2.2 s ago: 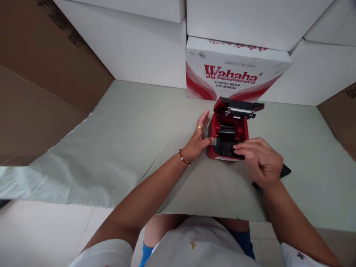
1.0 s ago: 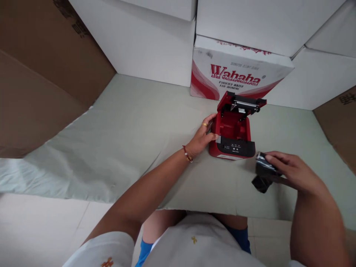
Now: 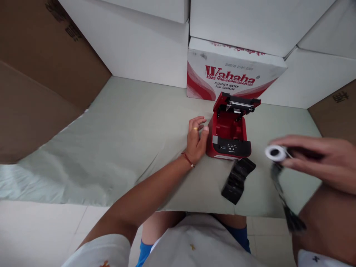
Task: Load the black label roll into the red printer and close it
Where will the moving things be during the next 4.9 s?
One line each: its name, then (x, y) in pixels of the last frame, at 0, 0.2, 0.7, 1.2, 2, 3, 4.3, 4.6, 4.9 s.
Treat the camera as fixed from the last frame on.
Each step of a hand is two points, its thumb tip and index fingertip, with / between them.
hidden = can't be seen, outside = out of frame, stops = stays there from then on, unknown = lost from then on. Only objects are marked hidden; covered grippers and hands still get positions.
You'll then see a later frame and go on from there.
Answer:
black label roll: (247, 145) (235, 129) (225, 130) (226, 133) hidden hidden (256, 127) (270, 168) (265, 170)
left hand: (207, 128)/(208, 120) (221, 158)/(228, 140) (228, 164)/(240, 158) (231, 160)/(241, 155) (224, 153)/(227, 133) (214, 140)/(203, 110) (215, 138)/(213, 117) stops

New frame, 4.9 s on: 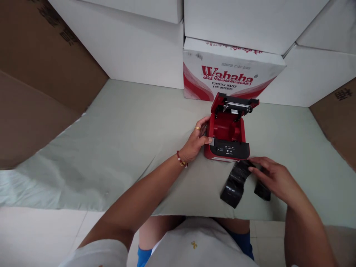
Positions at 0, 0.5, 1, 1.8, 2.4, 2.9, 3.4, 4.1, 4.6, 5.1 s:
black label roll: (239, 177) (252, 151) (224, 130) (224, 133) (224, 137) (224, 137) (224, 137) (224, 137) (223, 132) (223, 131)
left hand: (213, 140)/(211, 118) (211, 138)/(209, 118) (228, 166)/(233, 154) (225, 165)/(235, 158) (227, 167)/(240, 161) (216, 154)/(220, 131) (212, 144)/(210, 127) (211, 141)/(205, 112) (211, 142)/(208, 116) (212, 142)/(210, 119)
right hand: (251, 166)/(248, 160) (255, 147)/(248, 137) (229, 127)/(223, 121) (230, 126)/(226, 125) unknown

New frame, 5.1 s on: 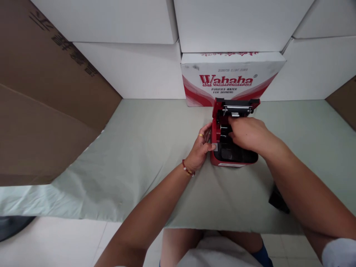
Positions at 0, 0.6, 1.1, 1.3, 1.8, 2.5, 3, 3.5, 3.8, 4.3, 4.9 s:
black label roll: (226, 134) (233, 135) (269, 170) (255, 189) stops
black label roll: (278, 198) (278, 198) (278, 198) (278, 198) (285, 183) (236, 134) (230, 137) stops
left hand: (216, 146)/(213, 124) (216, 145)/(214, 126) (217, 145)/(215, 126) (216, 145)/(215, 127) (216, 143)/(214, 127) (221, 158)/(220, 139) (233, 169)/(246, 155) (235, 168)/(243, 159) (236, 168)/(242, 159) (222, 156)/(220, 134) (217, 147)/(216, 111)
right hand: (232, 132)/(228, 128) (229, 126)/(229, 126) (269, 159)/(265, 159) (273, 164)/(269, 159) (293, 177)/(290, 168) (235, 132)/(229, 124) (234, 130)/(229, 129) (263, 111)/(253, 104) (250, 146)/(240, 139) (252, 147)/(240, 142) (255, 156)/(239, 156)

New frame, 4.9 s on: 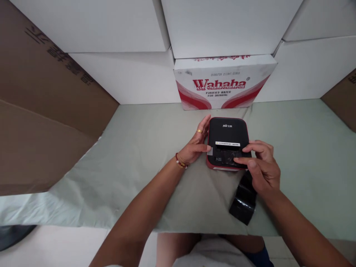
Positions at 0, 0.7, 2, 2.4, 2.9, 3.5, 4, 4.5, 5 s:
black label roll: (245, 197) (245, 197) (245, 197) (245, 190) (238, 150) (223, 134) (223, 140) stops
black label roll: (224, 142) (224, 142) (285, 179) (282, 165) stops
left hand: (211, 151)/(210, 115) (212, 151)/(210, 120) (206, 132)/(206, 130) (207, 133)/(206, 130) (201, 129)/(201, 128) (230, 170)/(237, 165) (230, 168)/(238, 167) (229, 171)/(239, 165) (211, 147)/(215, 138)
right hand: (248, 160)/(233, 160) (243, 166)/(232, 165) (288, 168)/(292, 159) (251, 174)/(251, 166) (245, 146)/(237, 135) (226, 135)/(221, 128) (253, 105)/(249, 97) (240, 150)/(228, 142) (239, 153)/(229, 143)

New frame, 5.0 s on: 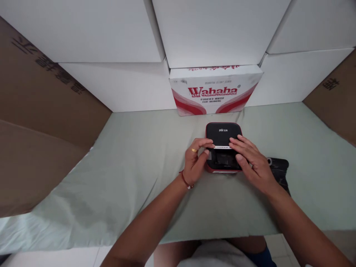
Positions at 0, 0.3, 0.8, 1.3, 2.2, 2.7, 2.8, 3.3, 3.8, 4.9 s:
black label roll: (221, 144) (221, 144) (221, 144) (220, 143) (227, 138) (245, 194) stops
black label roll: (280, 170) (280, 170) (280, 170) (280, 170) (280, 170) (280, 170) (280, 170) (275, 173) (264, 165) (222, 145)
left hand: (210, 151)/(213, 143) (212, 152)/(200, 123) (213, 152)/(206, 124) (211, 148)/(203, 125) (206, 138)/(206, 130) (207, 141)/(207, 130) (208, 142)/(208, 131) (209, 141)/(208, 131) (205, 138)/(206, 132) (230, 178)/(243, 171)
right hand: (237, 156)/(227, 147) (240, 174)/(230, 167) (245, 157)/(235, 161) (227, 138)/(225, 141) (231, 143)/(228, 133) (251, 180)/(245, 177) (256, 173)/(251, 169) (274, 164)/(269, 159) (249, 166)/(243, 154) (248, 116)/(243, 106)

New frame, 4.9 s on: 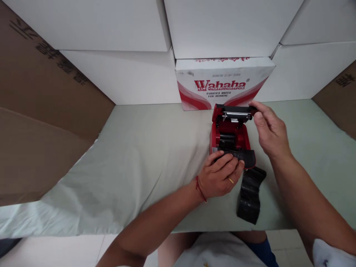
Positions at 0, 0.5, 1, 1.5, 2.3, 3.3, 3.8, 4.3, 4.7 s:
black label roll: (251, 190) (251, 190) (251, 190) (251, 190) (251, 190) (251, 190) (251, 190) (283, 179) (230, 139)
black label roll: (228, 142) (228, 142) (228, 142) (228, 142) (228, 142) (257, 136) (281, 174) (277, 183) (273, 193)
left hand: (235, 174)/(249, 168) (236, 174)/(250, 169) (218, 156)/(223, 137) (216, 149)/(210, 128) (210, 141)/(207, 123) (205, 137)/(197, 141) (209, 129)/(196, 145) (208, 131)/(198, 143) (221, 161)/(223, 155)
right hand: (258, 112)/(252, 101) (257, 149)/(244, 142) (250, 154)/(241, 148) (248, 161)/(238, 149) (252, 156)/(240, 154) (263, 136)/(257, 129) (276, 165)/(273, 159) (273, 166)/(270, 154) (231, 134)/(227, 129)

